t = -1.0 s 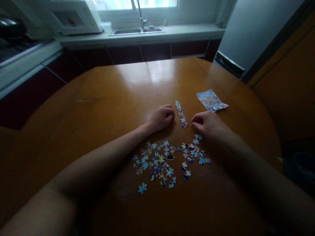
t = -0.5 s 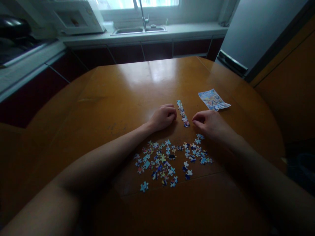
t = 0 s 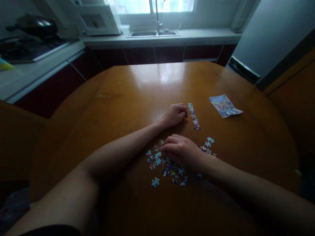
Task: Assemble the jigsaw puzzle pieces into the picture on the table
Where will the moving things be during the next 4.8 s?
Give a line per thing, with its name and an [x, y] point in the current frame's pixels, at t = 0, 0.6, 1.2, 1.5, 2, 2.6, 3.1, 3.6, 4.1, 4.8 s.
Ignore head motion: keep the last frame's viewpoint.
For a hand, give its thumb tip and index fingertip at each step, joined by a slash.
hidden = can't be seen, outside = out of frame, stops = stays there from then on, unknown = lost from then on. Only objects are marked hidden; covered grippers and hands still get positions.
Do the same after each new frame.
light blue jigsaw piece: [158, 155] hidden hidden hidden hidden [160, 142] [187, 99] [185, 99] [184, 102] [184, 103]
left hand: [182, 114]/[186, 118] [181, 113]/[187, 118] [180, 114]/[186, 117] [180, 114]/[186, 118] [181, 114]/[187, 118] [180, 113]/[187, 116] [186, 106]/[187, 104] [185, 102]/[184, 98] [183, 105]/[184, 104] [183, 104]/[182, 104]
right hand: [164, 151]/[163, 155] [158, 154]/[156, 156] [157, 154]/[154, 153] [158, 153]/[155, 153] [161, 153]/[159, 155] [165, 145]/[163, 148] [187, 99]/[188, 98] [185, 99]/[186, 98] [185, 100]/[186, 99] [187, 103]/[185, 101]

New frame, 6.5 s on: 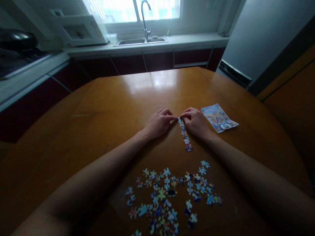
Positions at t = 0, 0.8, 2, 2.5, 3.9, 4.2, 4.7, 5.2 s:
pale blue jigsaw piece: [203, 170] [203, 170] [203, 170] [203, 170] [202, 172] [202, 171] [183, 117] [178, 118]
left hand: [170, 120]/[178, 120] [171, 121]/[180, 120] [170, 119]/[177, 118] [169, 119]/[177, 117] [172, 118]/[176, 118] [172, 118]/[176, 118] [178, 122]/[178, 119] [177, 123]/[176, 121]
right hand: [183, 117]/[179, 120] [183, 116]/[179, 119] [184, 116]/[179, 119] [184, 116]/[180, 119] [207, 169]/[204, 171] [209, 170]/[210, 175] [180, 117]/[183, 115] [178, 116]/[179, 117]

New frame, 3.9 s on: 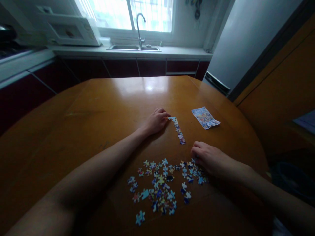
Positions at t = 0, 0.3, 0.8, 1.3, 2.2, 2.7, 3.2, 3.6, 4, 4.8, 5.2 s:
pale blue jigsaw piece: [193, 161] [194, 159] [177, 117] [172, 118] stops
left hand: [167, 118]/[171, 118] [167, 118]/[171, 118] [172, 121]/[173, 118] [172, 122]/[170, 120] [171, 122]/[171, 120] [172, 123]/[173, 121] [171, 122]/[173, 121] stops
right hand: [198, 159]/[196, 160] [199, 158]/[200, 162] [175, 116]/[177, 115] [173, 115]/[173, 116] [177, 118]/[174, 119] [177, 118]/[174, 119] [177, 118]/[174, 120] [177, 119]/[172, 123] [176, 120]/[171, 123] [177, 118]/[172, 121] [177, 118]/[173, 121]

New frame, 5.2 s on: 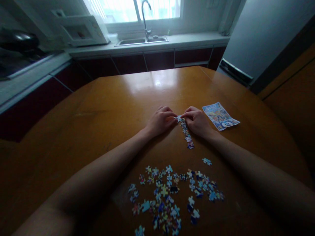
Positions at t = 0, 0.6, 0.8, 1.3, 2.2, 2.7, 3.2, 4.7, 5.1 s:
left hand: [177, 120]/[177, 118] [170, 118]/[178, 118] [171, 119]/[180, 121] [172, 119]/[179, 120] [174, 120]/[181, 121] [173, 120]/[181, 120] [175, 120]/[181, 122] [194, 181]/[194, 183] [192, 184]/[191, 190]
right hand: [185, 117]/[179, 120] [186, 116]/[179, 118] [187, 115]/[181, 118] [187, 116]/[181, 119] [186, 117]/[181, 121] [186, 116]/[181, 120] [186, 116]/[181, 120] [187, 115]/[183, 116] [188, 114]/[183, 114]

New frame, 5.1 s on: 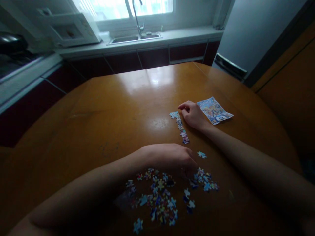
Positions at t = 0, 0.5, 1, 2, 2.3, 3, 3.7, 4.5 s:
multicolored jigsaw piece: [190, 172] [173, 118] stops
left hand: [187, 177]/[186, 183] [173, 118]/[173, 119] [172, 117]/[173, 118] [166, 116]/[172, 119] stops
right hand: [183, 111]/[178, 110] [183, 111]/[179, 112] [182, 111]/[179, 113] [182, 114]/[176, 118] [181, 115]/[175, 120] stops

